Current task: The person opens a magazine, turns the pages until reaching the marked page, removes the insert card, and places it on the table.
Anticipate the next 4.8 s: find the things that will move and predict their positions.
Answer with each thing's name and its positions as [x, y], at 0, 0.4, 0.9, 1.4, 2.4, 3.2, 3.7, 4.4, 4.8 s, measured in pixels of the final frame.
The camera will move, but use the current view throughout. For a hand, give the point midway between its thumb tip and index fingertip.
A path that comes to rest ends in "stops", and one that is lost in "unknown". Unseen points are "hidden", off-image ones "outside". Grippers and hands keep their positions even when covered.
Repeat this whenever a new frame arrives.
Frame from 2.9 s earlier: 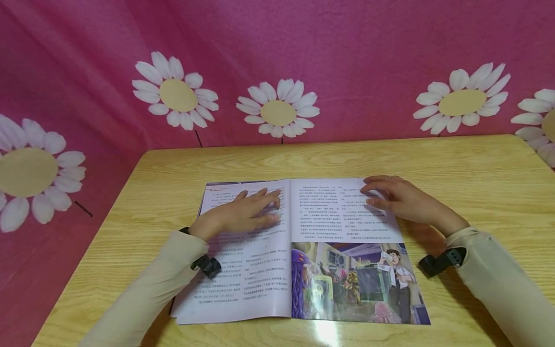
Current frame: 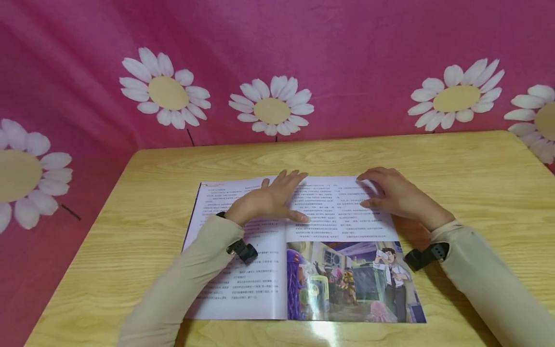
right hand: [359, 192] [362, 190] [364, 188] [363, 189] [364, 188] [364, 189] [366, 178] stops

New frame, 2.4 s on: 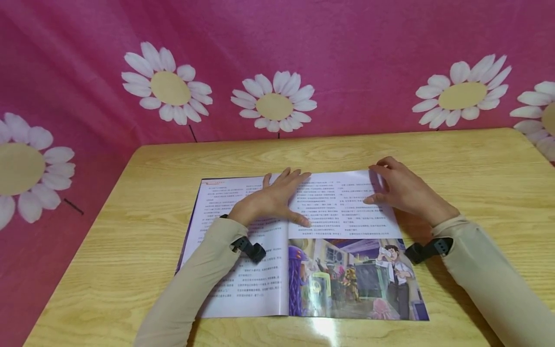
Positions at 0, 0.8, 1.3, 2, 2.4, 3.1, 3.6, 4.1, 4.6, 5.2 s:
right hand: [367, 185] [366, 186] [369, 175] [367, 171] [368, 173] [368, 176] [370, 171] [368, 173] [375, 160] [365, 185]

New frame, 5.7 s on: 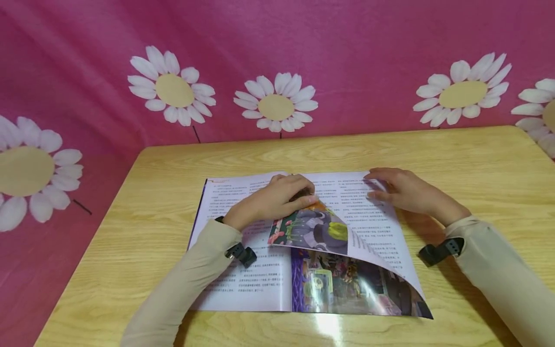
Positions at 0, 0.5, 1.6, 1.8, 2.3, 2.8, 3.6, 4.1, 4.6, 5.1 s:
left hand: [317, 197] [311, 206] [303, 211] [297, 213] [288, 216] [299, 220] [318, 199] stops

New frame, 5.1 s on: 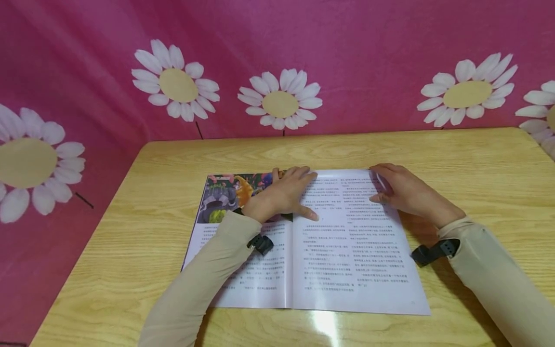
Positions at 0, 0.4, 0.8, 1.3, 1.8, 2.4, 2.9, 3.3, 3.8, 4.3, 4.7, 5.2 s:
right hand: [369, 184] [371, 183] [370, 184] [370, 184] [373, 184] [373, 184] [373, 184] [373, 185] [372, 183] [376, 175] [378, 171] [385, 165]

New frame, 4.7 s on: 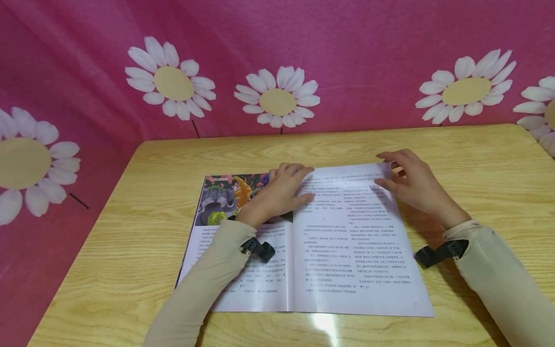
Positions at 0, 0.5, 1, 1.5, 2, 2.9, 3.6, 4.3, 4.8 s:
left hand: [317, 181] [316, 178] [322, 176] [331, 195] [334, 205] [309, 219] [301, 234] [300, 240] [309, 233]
right hand: [376, 170] [384, 163] [395, 162] [378, 180] [368, 182] [364, 190] [364, 191] unknown

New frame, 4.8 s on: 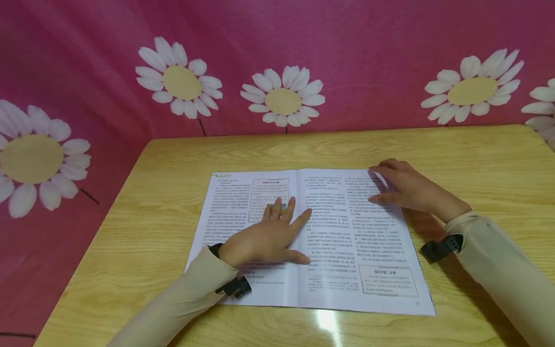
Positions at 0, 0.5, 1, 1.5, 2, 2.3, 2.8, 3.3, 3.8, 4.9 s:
left hand: [313, 230] [320, 195] [319, 192] [318, 192] [319, 193] [319, 195] [314, 195] [313, 198] [307, 172] [283, 184]
right hand: [370, 185] [373, 184] [371, 185] [369, 186] [371, 189] [372, 196] [375, 212] [394, 231] [366, 250] [375, 242]

